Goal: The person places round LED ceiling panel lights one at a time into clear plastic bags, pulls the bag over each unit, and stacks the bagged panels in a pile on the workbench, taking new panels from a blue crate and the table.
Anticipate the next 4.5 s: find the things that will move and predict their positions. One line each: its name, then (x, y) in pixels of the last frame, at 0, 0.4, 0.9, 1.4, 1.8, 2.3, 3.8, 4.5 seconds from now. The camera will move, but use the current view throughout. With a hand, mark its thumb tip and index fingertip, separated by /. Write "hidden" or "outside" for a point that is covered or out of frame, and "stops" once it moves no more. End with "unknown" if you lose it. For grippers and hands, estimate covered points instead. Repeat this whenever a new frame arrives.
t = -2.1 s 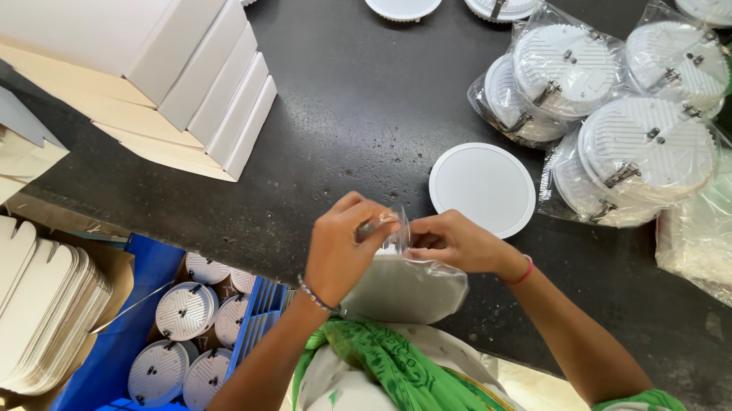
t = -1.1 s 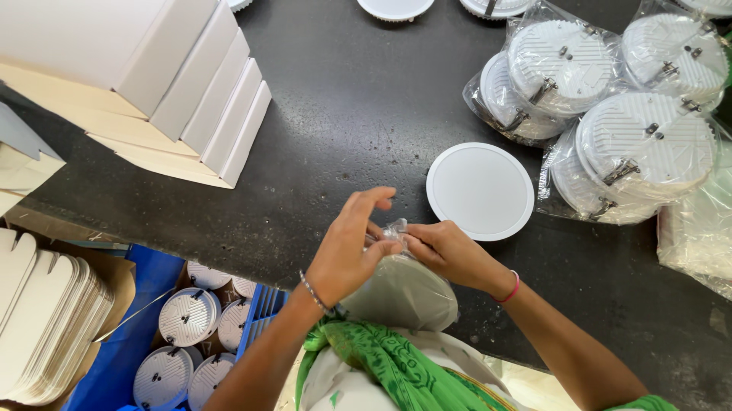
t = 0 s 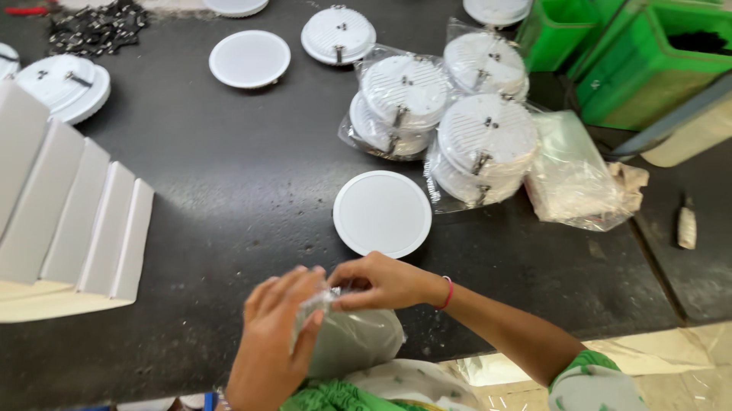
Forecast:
round white LED panel in clear bag: (347, 339) (418, 93) (459, 78) (479, 81) stops
clear plastic bag: hidden hidden hidden hidden (607, 212) (491, 255) (276, 286) (294, 291)
left hand: (318, 311)/(317, 275) (245, 318)/(201, 280) (314, 313)/(293, 275) (487, 294)/(490, 262) (540, 281)/(526, 233) (442, 237)/(424, 227) (217, 281)/(212, 277) (216, 284)/(219, 281)
right hand: (339, 303)/(332, 290) (483, 102)/(476, 106) (484, 100)/(480, 93) (587, 218)/(585, 203) (597, 213)/(597, 202) (548, 211)/(516, 187) (325, 236)/(334, 182) (325, 215)/(323, 213)

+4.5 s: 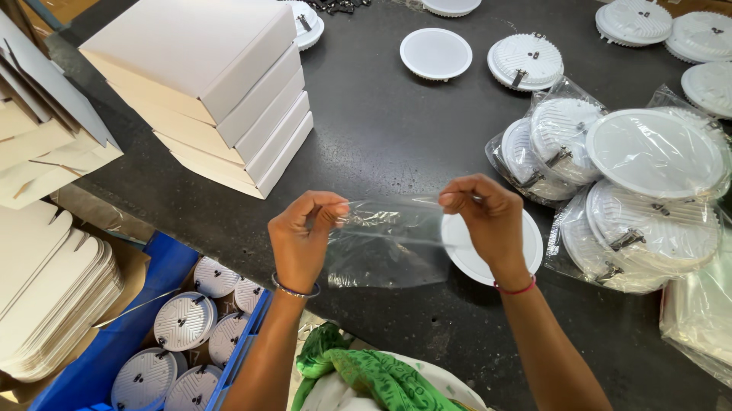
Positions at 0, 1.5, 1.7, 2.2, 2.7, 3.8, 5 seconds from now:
round white LED panel: (492, 242) (492, 242) (494, 234) (510, 202) (592, 341) (517, 293) (479, 269)
clear plastic bag: (389, 241) (407, 292) (415, 271) (430, 259) (437, 229) (426, 214) (481, 229)
left hand: (341, 200)/(342, 200) (377, 353)/(378, 347) (391, 317)/(382, 311) (419, 317)/(434, 319) (446, 300)/(457, 296) (448, 294)/(474, 242) (566, 312)/(563, 303)
right hand: (444, 196)/(444, 194) (505, 297)/(495, 272) (532, 279)/(518, 248) (555, 230)/(550, 221) (680, 342)/(661, 334) (577, 304)/(561, 303) (521, 312)/(519, 294)

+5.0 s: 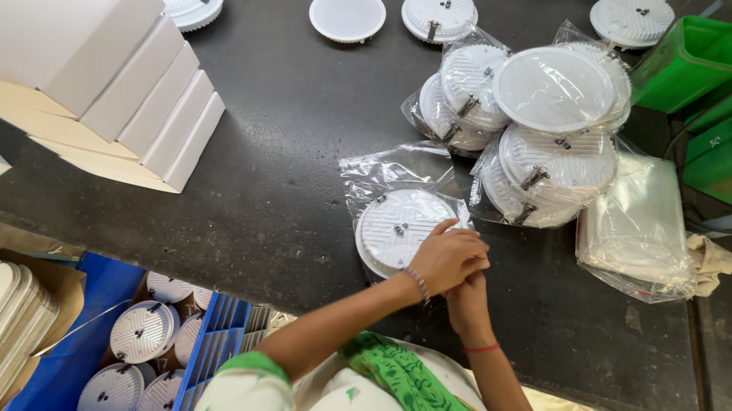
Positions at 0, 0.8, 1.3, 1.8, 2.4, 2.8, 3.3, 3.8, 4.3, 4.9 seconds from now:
round white LED panel: (406, 233) (395, 197) (381, 197) (391, 215) (360, 291) (357, 300) (364, 299) (358, 300) (361, 293) (474, 68)
clear plastic bag: (400, 194) (395, 214) (381, 214) (406, 219) (363, 279) (362, 288) (369, 289) (363, 292) (365, 288) (475, 69)
left hand: (483, 261)/(481, 252) (360, 280)/(348, 262) (346, 231)/(366, 217) (347, 201)/(344, 199) (331, 226)/(329, 233) (340, 242)/(338, 236) (366, 280)/(360, 248) (362, 252)/(360, 243) (334, 264)/(355, 245) (262, 226)/(245, 190)
right hand: (449, 267)/(447, 251) (429, 224)/(426, 213) (410, 233)/(410, 221) (498, 230)/(483, 227) (379, 262)/(370, 250) (368, 253)/(373, 257) (373, 247)/(377, 255) (375, 248)/(371, 257) (367, 254)/(362, 251) (504, 121)/(515, 81)

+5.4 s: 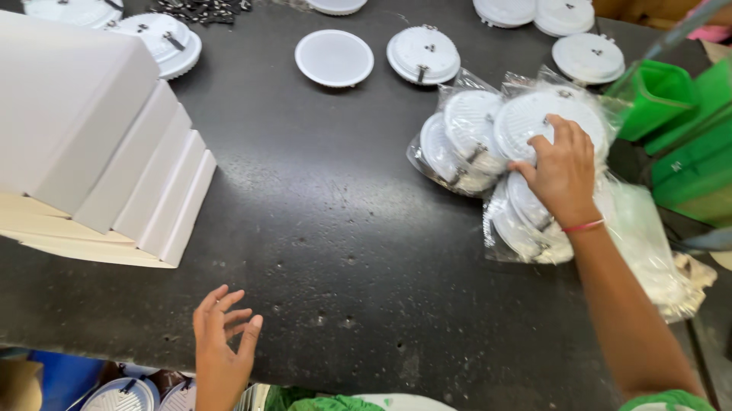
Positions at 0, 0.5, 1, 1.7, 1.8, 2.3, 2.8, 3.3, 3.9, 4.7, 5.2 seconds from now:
round white LED panel: (334, 58) (334, 58) (336, 106) (380, 283) stops
clear plastic bag: hidden hidden hidden hidden hidden hidden hidden hidden (632, 241) (657, 251) outside
left hand: (256, 319)/(238, 293) (264, 309)/(239, 296) (260, 313)/(246, 306) (378, 286)/(375, 273) (431, 300)/(432, 287) (580, 338)/(586, 332) (615, 281)/(621, 262) (613, 262)/(613, 261) (612, 260)/(614, 259) (597, 263)/(617, 257) (603, 263)/(623, 257)
right hand: (516, 166)/(533, 145) (350, 90)/(352, 94) (353, 129)/(349, 133) (562, 309)/(557, 305) (626, 305)/(624, 297) (602, 275)/(608, 273) (627, 265)/(627, 266) (667, 278)/(663, 272) (621, 267)/(629, 259) (652, 294)/(653, 291) outside

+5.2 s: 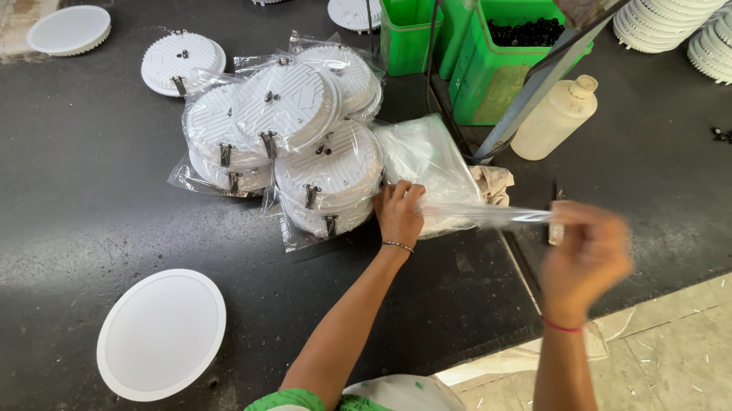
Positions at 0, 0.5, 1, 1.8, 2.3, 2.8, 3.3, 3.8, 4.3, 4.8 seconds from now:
round white LED panel: (161, 335) (161, 335) (161, 335) (161, 335) (161, 335) (161, 335) (161, 335) (174, 327) (258, 300) (269, 327)
clear plastic bag: (480, 215) (498, 321) (332, 301) outside outside outside outside (48, 287) (71, 284) (105, 332)
left hand: (414, 204)/(422, 193) (466, 238)/(452, 175) (268, 232)/(273, 227) outside/(1, 364) outside outside (86, 344)/(52, 339) (77, 322)/(75, 327) (138, 309)/(140, 271) (183, 345)/(182, 289)
right hand: (578, 213)/(567, 220) (476, 205)/(478, 198) (379, 231)/(382, 219) (172, 293)/(171, 290) (15, 312)/outside outside (118, 305)/(60, 294) (198, 381)/(165, 364) (285, 274)/(282, 269) (314, 307)/(305, 310)

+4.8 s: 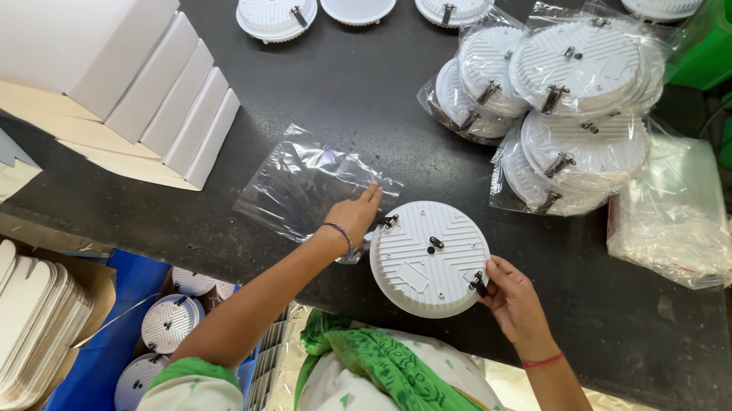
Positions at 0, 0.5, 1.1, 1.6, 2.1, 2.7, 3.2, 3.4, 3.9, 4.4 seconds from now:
round white LED panel: (430, 258) (396, 237) (405, 218) (407, 216) (406, 209) (400, 191) (412, 206) (411, 284) (402, 291) (406, 292)
clear plastic bag: (315, 192) (309, 195) (324, 174) (361, 159) (394, 194) (401, 204) (426, 196) (416, 255) (401, 278) (407, 283)
left hand: (357, 233)/(377, 189) (364, 235)/(382, 192) (372, 237)/(389, 199) (395, 239)/(422, 200) (417, 270)/(461, 232) (400, 249)/(416, 229) (365, 194)/(373, 201) (355, 206)/(370, 216) (382, 232)/(379, 226) (402, 239)/(392, 226)
right hand: (491, 264)/(478, 261) (445, 240)/(434, 239) (451, 231)/(441, 228) (454, 231)/(444, 225) (450, 226)/(439, 219) (445, 204)/(447, 194) (519, 184)/(508, 180) (448, 223)/(431, 224) (416, 255)/(402, 246) (410, 254)/(408, 248)

